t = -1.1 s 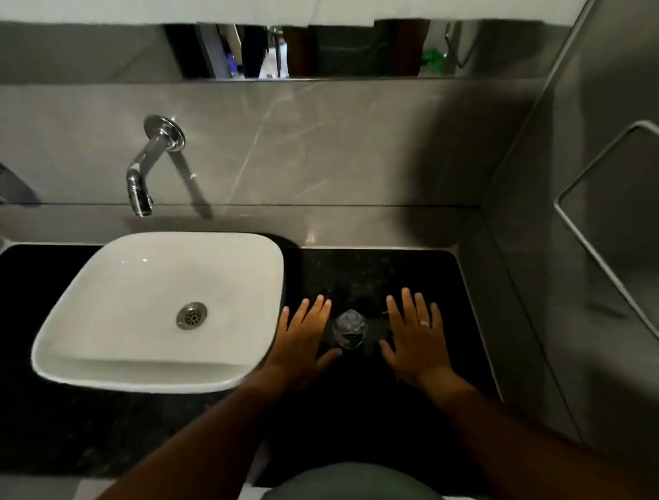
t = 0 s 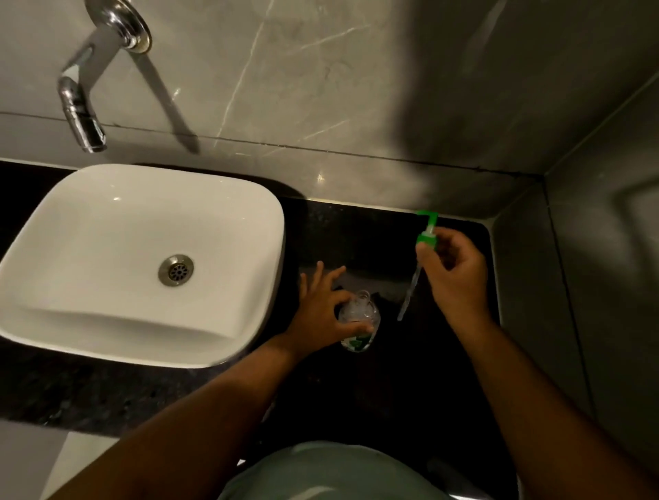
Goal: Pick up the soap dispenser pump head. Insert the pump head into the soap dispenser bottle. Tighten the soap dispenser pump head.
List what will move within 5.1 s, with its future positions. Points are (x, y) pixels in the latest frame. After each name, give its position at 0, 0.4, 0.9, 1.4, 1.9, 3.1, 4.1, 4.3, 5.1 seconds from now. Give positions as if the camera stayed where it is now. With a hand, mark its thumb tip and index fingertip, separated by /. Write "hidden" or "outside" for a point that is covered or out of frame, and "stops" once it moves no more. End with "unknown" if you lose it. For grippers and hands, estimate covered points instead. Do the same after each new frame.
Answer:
green soap pump head with tube: (427, 236) (395, 227) (371, 290) (369, 290) (368, 290) (363, 292) (369, 292) (366, 290) (367, 286)
left hand: (370, 325)/(357, 302) (376, 328)/(361, 303) (376, 324)/(364, 300) (377, 327)/(366, 286) (376, 328)/(363, 291) (372, 330)/(358, 290) (373, 327)/(360, 291) (372, 327)/(359, 288) (369, 321)/(361, 285)
right hand: (419, 243)/(427, 230) (387, 235)/(396, 219) (360, 304)/(373, 294) (368, 294)/(376, 262) (366, 305)/(378, 271) (361, 307)/(376, 267) (352, 304)/(374, 266) (363, 301)/(375, 266) (356, 298)/(352, 282)

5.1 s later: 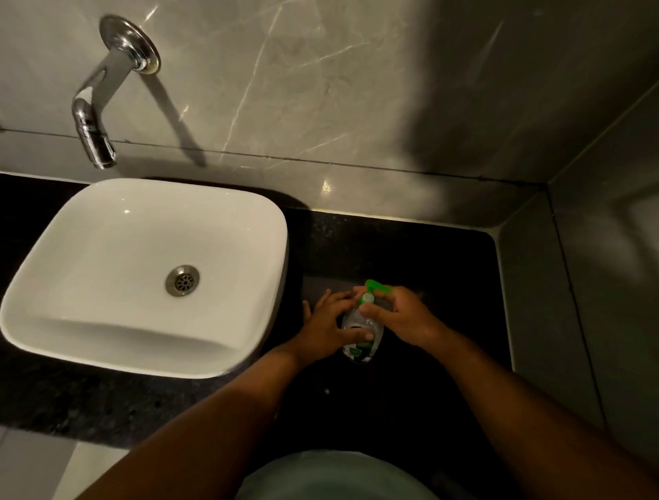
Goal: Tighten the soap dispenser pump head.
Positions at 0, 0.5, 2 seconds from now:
green soap pump head with tube: (370, 296) (378, 299) (374, 320)
left hand: (372, 332)/(365, 295) (372, 331)/(361, 304) (381, 343)/(372, 309)
right hand: (359, 308)/(354, 292) (362, 303)/(368, 300) (385, 316)/(378, 308)

